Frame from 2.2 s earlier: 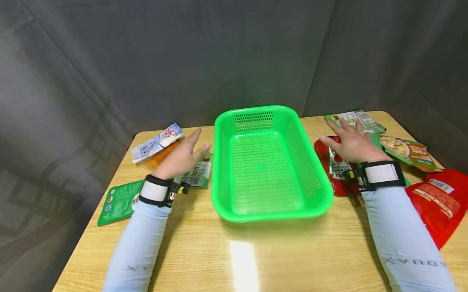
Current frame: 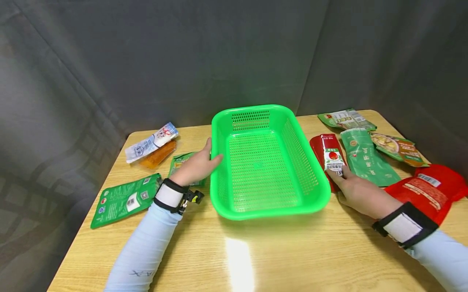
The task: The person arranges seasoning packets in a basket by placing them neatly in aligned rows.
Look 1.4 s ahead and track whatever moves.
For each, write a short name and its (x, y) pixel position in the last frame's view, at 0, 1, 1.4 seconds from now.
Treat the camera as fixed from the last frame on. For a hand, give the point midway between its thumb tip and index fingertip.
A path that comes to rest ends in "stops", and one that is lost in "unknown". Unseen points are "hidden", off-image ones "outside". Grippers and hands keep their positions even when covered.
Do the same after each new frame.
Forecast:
red Heinz ketchup spout pouch: (331, 160) (337, 148) (346, 137)
right hand: (338, 183) (362, 158) (360, 124)

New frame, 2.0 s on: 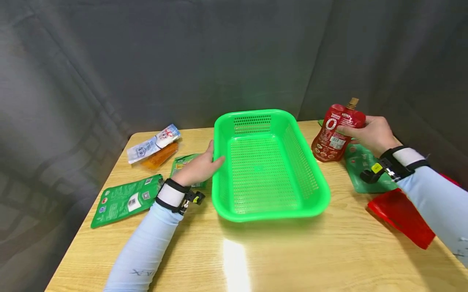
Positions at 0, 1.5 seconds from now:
red Heinz ketchup spout pouch: (337, 133) (327, 90)
right hand: (349, 122) (337, 77)

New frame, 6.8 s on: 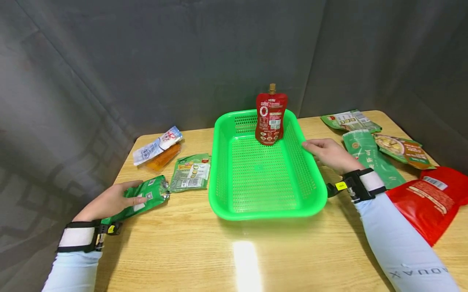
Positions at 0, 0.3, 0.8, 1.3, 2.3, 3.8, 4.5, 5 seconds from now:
dark green stand-up seasoning pouch: (137, 200) (137, 200) (139, 200) (136, 201) (136, 200) (150, 168) (152, 165) (149, 137)
left hand: (146, 191) (141, 197) (142, 198) (123, 194) (117, 205) (160, 172) (160, 169) (159, 140)

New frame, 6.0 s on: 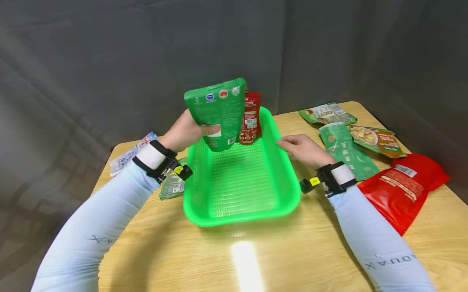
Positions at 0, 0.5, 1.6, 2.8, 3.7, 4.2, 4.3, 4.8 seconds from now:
dark green stand-up seasoning pouch: (218, 113) (242, 122) (250, 126) stops
left hand: (223, 118) (245, 125) (250, 128) (248, 128) (207, 112) (172, 125) (174, 132) (192, 148)

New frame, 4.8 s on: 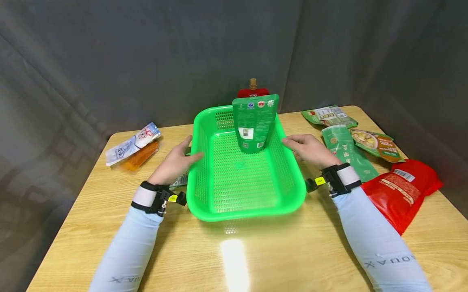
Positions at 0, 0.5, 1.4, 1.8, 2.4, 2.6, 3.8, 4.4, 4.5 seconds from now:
large red dried chili bag: (400, 189) (400, 189) (400, 189) (400, 189) (390, 195) (391, 196) (378, 179) (402, 140) (396, 135)
right hand: (287, 139) (290, 138) (400, 169) (411, 189) (404, 192) (398, 196) (388, 185) (400, 134) (397, 128)

